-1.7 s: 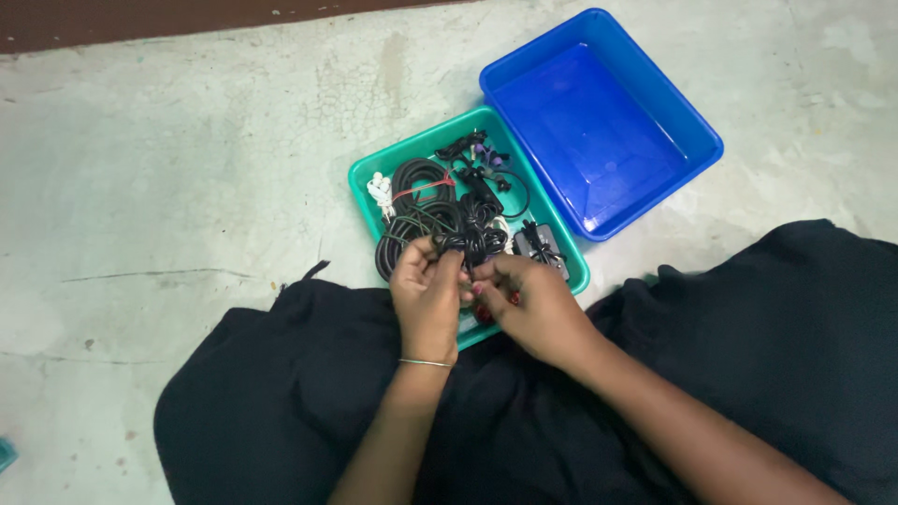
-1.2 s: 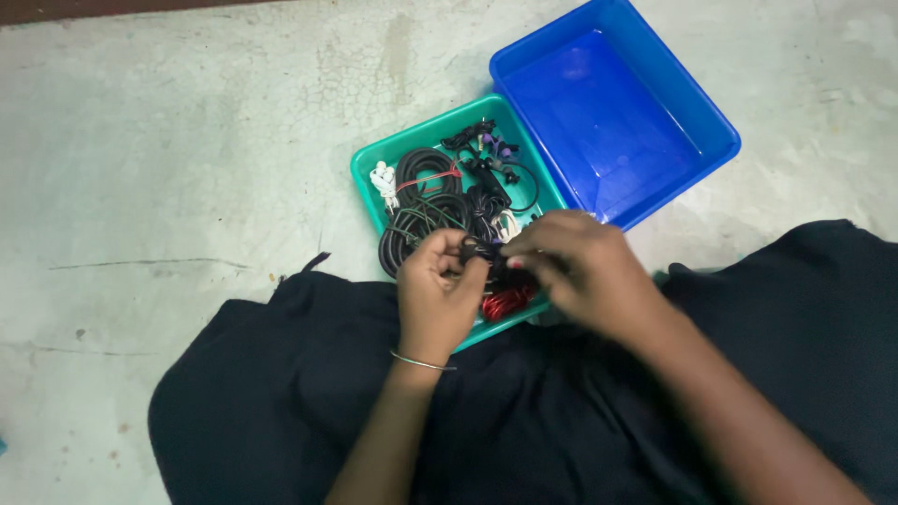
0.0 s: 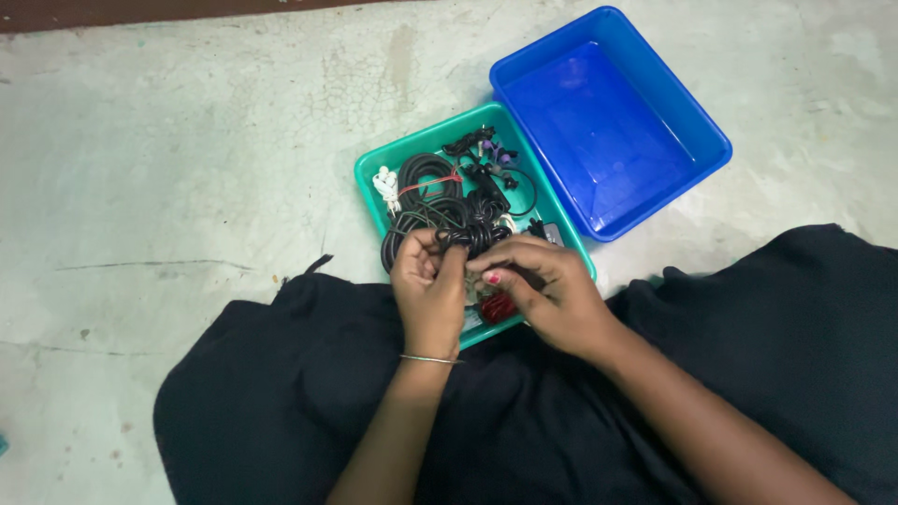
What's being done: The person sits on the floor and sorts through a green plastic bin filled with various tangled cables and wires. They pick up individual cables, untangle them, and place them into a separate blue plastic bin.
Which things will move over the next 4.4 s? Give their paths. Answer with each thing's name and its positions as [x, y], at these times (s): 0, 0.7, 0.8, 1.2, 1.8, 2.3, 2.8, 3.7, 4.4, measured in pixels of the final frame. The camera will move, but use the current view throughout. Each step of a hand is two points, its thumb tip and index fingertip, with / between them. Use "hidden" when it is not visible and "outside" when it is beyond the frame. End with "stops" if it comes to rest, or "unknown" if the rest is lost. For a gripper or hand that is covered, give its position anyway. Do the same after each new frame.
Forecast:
small black cable bundle: [467, 240] [492, 237] [494, 236] [506, 230] [498, 226] [520, 243] [525, 260] [520, 269] [483, 283]
left hand: [461, 244]/[451, 238] [490, 255]/[483, 241] [492, 257]/[480, 245] [498, 260]/[486, 244] [482, 252]/[478, 222] [494, 258]/[489, 211] [507, 262]/[505, 230] [553, 288]/[536, 246] [455, 248]/[467, 242]
right hand: [493, 277]/[479, 270] [517, 246]/[520, 241] [516, 251]/[523, 247] [516, 257]/[531, 253] [519, 269]/[499, 245] [503, 267]/[506, 211] [524, 237]/[517, 240] [540, 216]/[534, 232] [486, 254]/[475, 230]

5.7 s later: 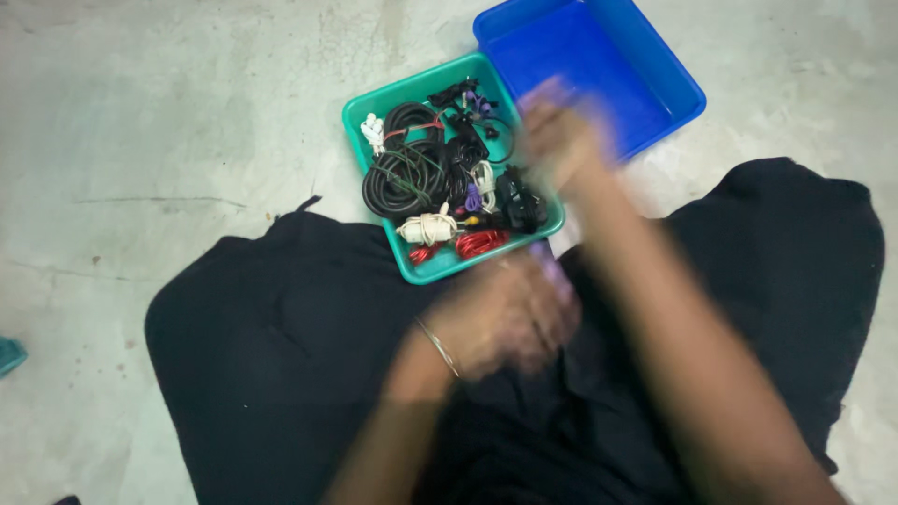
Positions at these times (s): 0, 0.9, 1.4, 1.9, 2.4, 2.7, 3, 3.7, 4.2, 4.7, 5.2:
small black cable bundle: hidden [473, 235] [485, 229] [486, 224] [490, 212] [481, 209] [476, 197] [473, 196] [472, 194] [464, 198] [463, 215]
left hand: [546, 300]/[557, 303] [465, 205]/[486, 229] [476, 200]/[497, 223] [476, 200]/[493, 198] [473, 199]/[497, 201] [464, 195]/[482, 193] [474, 198]/[462, 186] [450, 197]/[469, 204] [446, 199]/[459, 196] [470, 207]/[464, 192] [445, 194]/[468, 189]
right hand: [519, 133]/[519, 122] [513, 139]/[496, 129] [510, 166]/[487, 178] [502, 167]/[492, 176] [509, 153]/[506, 164] [501, 150]/[496, 159] [490, 170]/[489, 169] [479, 180]/[473, 180] [502, 170]/[486, 174] [480, 180]/[473, 188] [469, 196]/[470, 191]

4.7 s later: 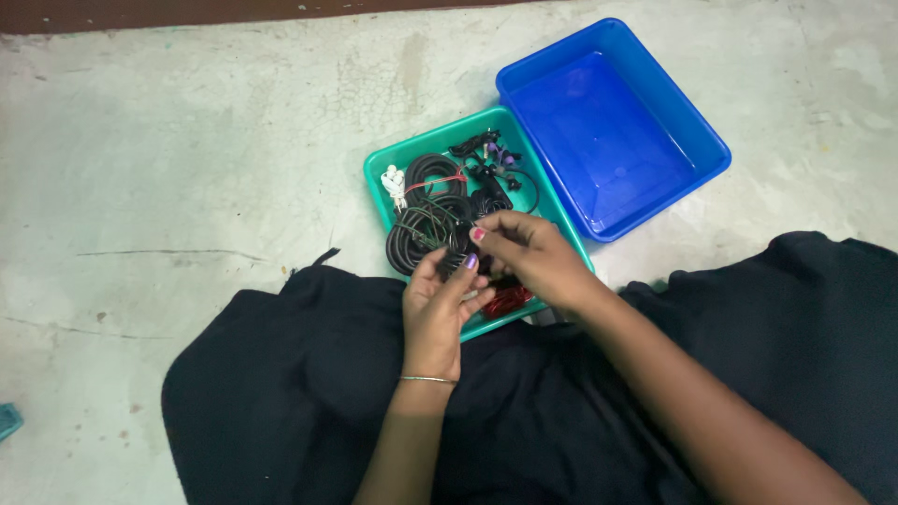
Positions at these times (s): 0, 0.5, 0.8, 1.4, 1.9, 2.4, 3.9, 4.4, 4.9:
small black cable bundle: [463, 252] [462, 272] [466, 277] [468, 269] [447, 268] [445, 269] [460, 296] [457, 297] [469, 287]
green plastic bin: [478, 222] [478, 222] [478, 222] [478, 222] [460, 229] stops
blue plastic bin: [613, 129] [613, 129] [613, 129] [612, 137] [621, 189] [628, 182] stops
black plug-in charger: [550, 316] [550, 316] [550, 316] [550, 316] [550, 316] [550, 316] hidden [552, 350] [566, 170]
left hand: [469, 263]/[462, 244] [445, 252]/[467, 244] [453, 255]/[467, 265] [471, 262]/[474, 273] [447, 263]/[448, 268] [445, 262]/[447, 263] [468, 299]/[458, 283] [468, 299]/[456, 284] [570, 354]/[570, 320]
right hand: [479, 236]/[472, 242] [469, 253]/[469, 247] [467, 253]/[474, 260] [544, 241]/[575, 212] [535, 268]/[556, 242] [519, 235]/[501, 202] [535, 327]/[544, 320] [554, 369]/[577, 323] [560, 205]/[587, 134]

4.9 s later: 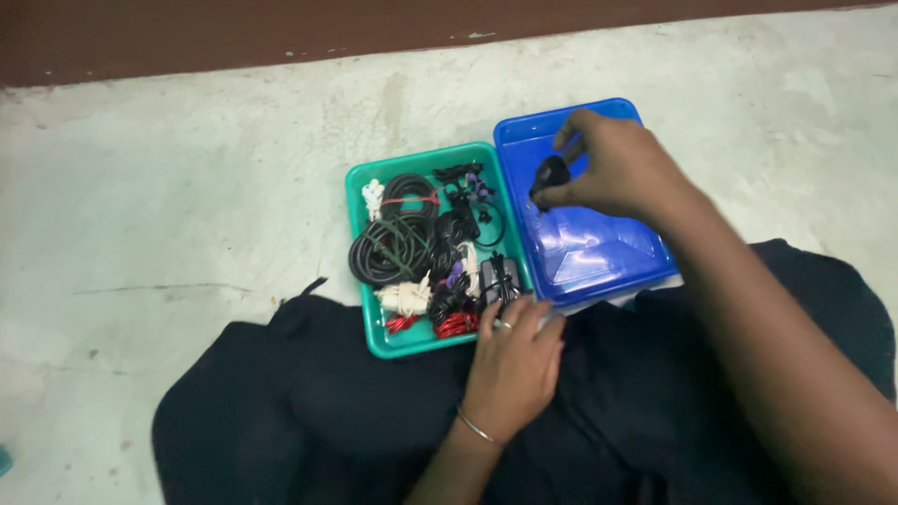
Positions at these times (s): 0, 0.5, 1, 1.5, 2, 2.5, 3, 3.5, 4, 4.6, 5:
black plug-in charger: [550, 180] [524, 157] [533, 128] stops
black cable coil with green tie: [391, 250] [391, 250] [414, 220] [429, 216] [465, 194] [469, 160] [589, 145] [579, 142] [578, 128] stops
black cable coil with red tie: [410, 199] [410, 199] [410, 199] [410, 199] [410, 199] [410, 199] [410, 199] [429, 186] [444, 170] [653, 105] [633, 116]
long thin black cable bundle: [452, 237] [452, 237] [452, 237] [452, 237] [452, 237] [452, 237] [452, 237] [452, 237] [452, 237] [452, 237] [465, 220]
left hand: [558, 346]/[557, 315] [565, 347]/[562, 316] [403, 231]/[371, 201] [415, 238]/[389, 216] [442, 226]/[429, 195] [466, 215]/[457, 188] [455, 217]/[439, 186] [439, 226]/[440, 186] [450, 210]/[453, 175] [453, 212]/[443, 198] [470, 235]/[448, 212]
right hand: [545, 210]/[567, 147] [527, 177]/[524, 147] [522, 179]/[515, 148] [500, 202]/[487, 172] [494, 200]/[484, 161] [499, 177]/[502, 142] [606, 137]/[606, 125] [592, 129]/[598, 122] [506, 143]/[503, 117] [659, 105]/[682, 68] [653, 111]/[668, 92]

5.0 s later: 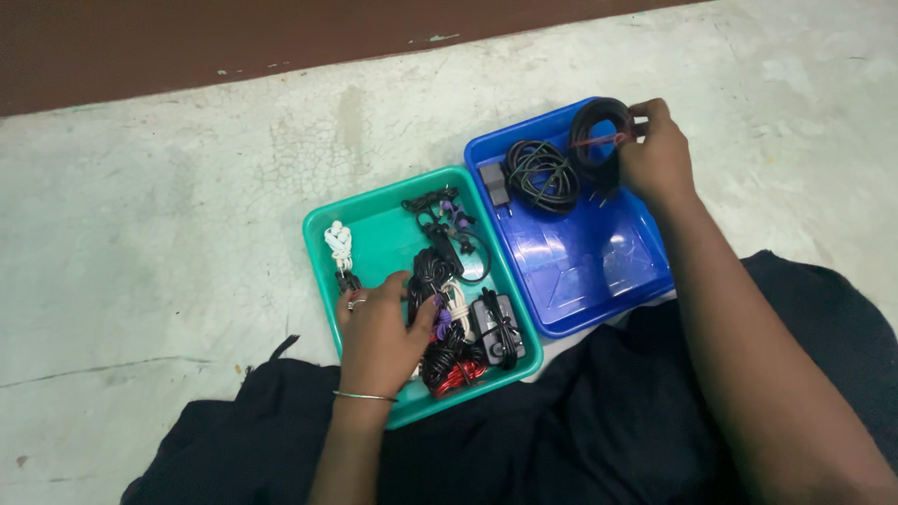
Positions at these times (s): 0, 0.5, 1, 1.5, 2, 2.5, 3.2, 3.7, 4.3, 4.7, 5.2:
black cable coil with green tie: [542, 177] [542, 177] [542, 177] [534, 199] [534, 209] [532, 235] [539, 241] [528, 273] stops
black cable coil with red tie: [600, 142] [592, 143] [589, 148] [551, 156] [554, 166] stops
long thin black cable bundle: [428, 279] [426, 281] [425, 281] [422, 284] [426, 286] [424, 285] [411, 240] [444, 263] [437, 270] [437, 274] [394, 273]
left hand: [434, 302]/[409, 276] [440, 310]/[407, 275] [439, 309]/[406, 274] [437, 309]/[404, 275] [439, 311]/[406, 276] [437, 310]/[404, 275] [408, 264]/[387, 230] [449, 291]/[424, 246] [428, 294]/[423, 240] [403, 301]/[412, 249] [400, 295]/[386, 248]
right hand: [622, 135]/[636, 113] [612, 134]/[613, 108] [613, 138]/[619, 131] [568, 174]/[575, 164] [549, 177]/[575, 174] [559, 221]/[562, 200] [572, 245]/[558, 205] [480, 265]/[470, 209] [483, 252]/[481, 244] [509, 220]/[507, 237] [501, 240]/[507, 259]

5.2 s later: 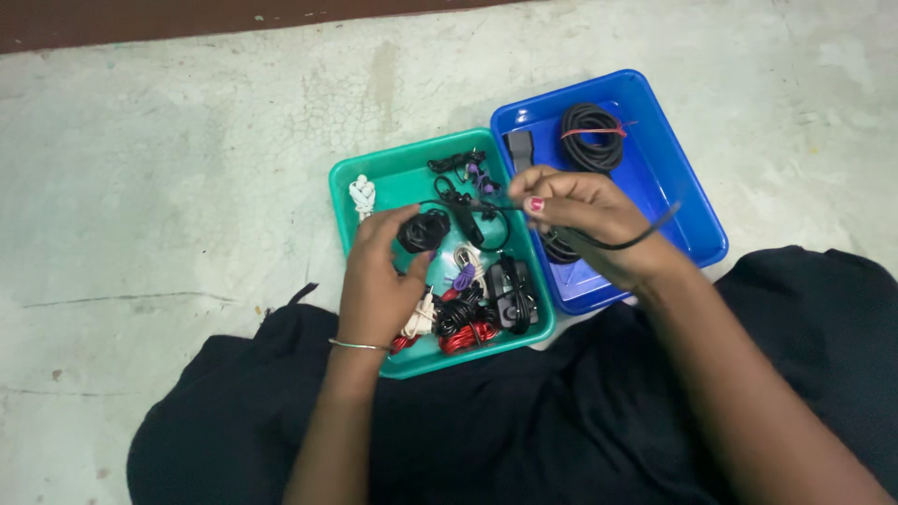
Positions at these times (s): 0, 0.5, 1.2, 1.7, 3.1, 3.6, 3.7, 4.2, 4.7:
long thin black cable bundle: [424, 230] [450, 253] [453, 253] [450, 264] [443, 295] [437, 272] [435, 272] [438, 269] [444, 266]
left hand: [425, 257]/[415, 208] [381, 240]/[437, 254] [485, 289]/[510, 298] [493, 285]/[504, 328] [413, 264]/[432, 259] [460, 323]/[481, 317] [468, 325]/[493, 324] [447, 320]/[460, 330] [355, 268]/[373, 259]
right hand: [532, 205]/[537, 223] [492, 233]/[496, 224] [501, 232]/[496, 233] [565, 230]/[564, 227] [459, 327]/[464, 325] [477, 297]/[506, 279] [478, 298]/[505, 279] [482, 265]/[485, 270] [442, 357]/[460, 351]

